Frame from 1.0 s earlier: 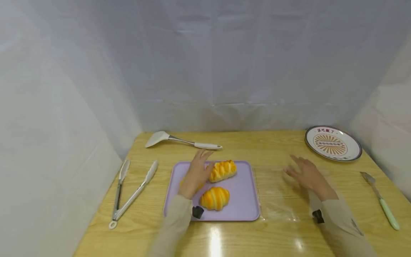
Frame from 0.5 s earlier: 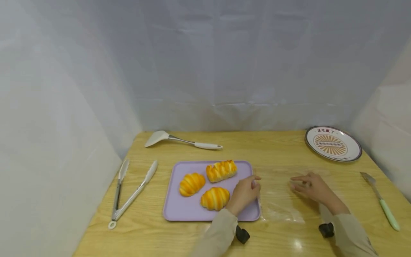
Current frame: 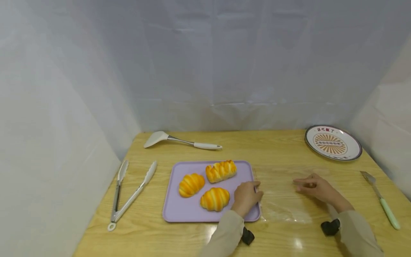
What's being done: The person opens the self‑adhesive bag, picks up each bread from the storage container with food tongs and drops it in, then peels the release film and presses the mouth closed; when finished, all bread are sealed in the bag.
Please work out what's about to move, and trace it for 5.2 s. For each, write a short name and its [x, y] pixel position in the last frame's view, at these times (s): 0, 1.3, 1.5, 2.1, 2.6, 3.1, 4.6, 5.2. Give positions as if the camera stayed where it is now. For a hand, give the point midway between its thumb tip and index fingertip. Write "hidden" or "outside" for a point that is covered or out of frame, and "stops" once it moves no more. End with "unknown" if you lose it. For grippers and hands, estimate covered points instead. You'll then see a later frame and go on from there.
left hand: [254, 186] [254, 185] [255, 186] [256, 187] [256, 187] [256, 187] [141, 185] [127, 191]
right hand: [287, 183] [294, 183] [295, 184] [298, 181] [296, 184] [299, 182] [302, 177] [301, 177]

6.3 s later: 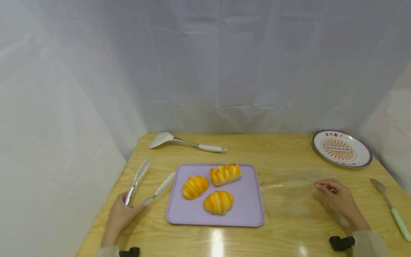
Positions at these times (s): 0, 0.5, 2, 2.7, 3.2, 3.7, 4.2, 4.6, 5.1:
metal tongs with white tips: [141, 195] [153, 202] [163, 206] [165, 200] [165, 200] [171, 197] [199, 191] [223, 190] [245, 191]
orange striped croissant: [195, 187] [195, 187] [196, 187] [199, 180] [198, 179] [206, 176] [233, 176] [259, 182] [277, 187]
left hand: [135, 196] [143, 206] [154, 210] [156, 204] [155, 203] [162, 200] [185, 193] [209, 192] [227, 193]

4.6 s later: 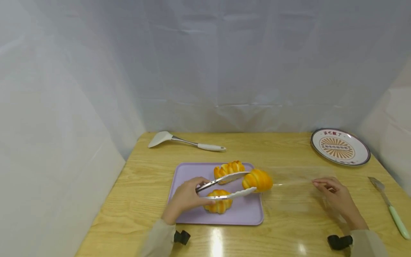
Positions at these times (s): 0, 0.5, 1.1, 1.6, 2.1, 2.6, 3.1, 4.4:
metal tongs with white tips: [222, 189] [244, 190] [261, 188] [263, 190] [268, 189] [268, 190] [270, 188] [277, 187]
orange striped croissant: [258, 181] [276, 186] [293, 185] [295, 187] [300, 187] [300, 188] [302, 186] [306, 186]
left hand: [208, 191] [227, 192] [245, 189] [246, 191] [251, 191] [253, 191] [255, 189] [262, 187]

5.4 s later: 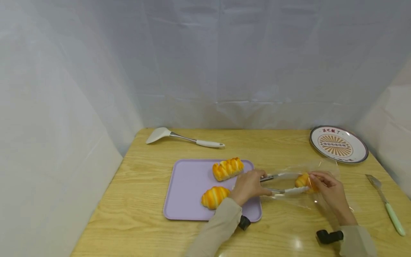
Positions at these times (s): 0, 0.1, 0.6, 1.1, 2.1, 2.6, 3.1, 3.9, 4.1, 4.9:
metal tongs with white tips: [279, 184] [279, 184] [265, 179] [262, 179] [213, 188] [196, 194] [180, 204] [180, 209] [181, 208] [207, 198]
orange striped croissant: [216, 198] [216, 198] [216, 198] [216, 198] [216, 198] [216, 198] [216, 198] [218, 198] [218, 197] [246, 187]
left hand: [263, 183] [263, 183] [253, 181] [248, 181] [200, 190] [183, 198] [168, 207] [168, 212] [170, 211] [196, 201]

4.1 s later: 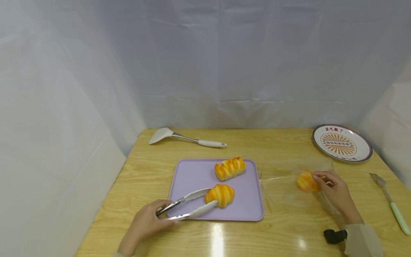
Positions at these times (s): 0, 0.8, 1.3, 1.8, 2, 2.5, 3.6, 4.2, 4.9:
metal tongs with white tips: [183, 207] [209, 198] [231, 191] [244, 183] [248, 181] [248, 180] [222, 183] [194, 185] [198, 186]
orange striped croissant: [220, 196] [248, 186] [265, 181] [276, 176] [278, 174] stops
left hand: [172, 210] [198, 200] [217, 193] [231, 184] [234, 182] [235, 182] [211, 185] [184, 188] [186, 190]

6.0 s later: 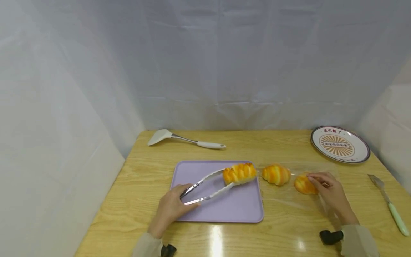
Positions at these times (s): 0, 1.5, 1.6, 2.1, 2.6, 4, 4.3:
metal tongs with white tips: [204, 189] [227, 190] [227, 189] [229, 189] [229, 188] [232, 185] [230, 181]
oblong braided bread: [240, 174] [268, 184] [268, 184] [270, 184] [270, 183] [272, 180] [271, 175]
left hand: [191, 193] [213, 191] [213, 190] [215, 189] [215, 188] [217, 185] [216, 183]

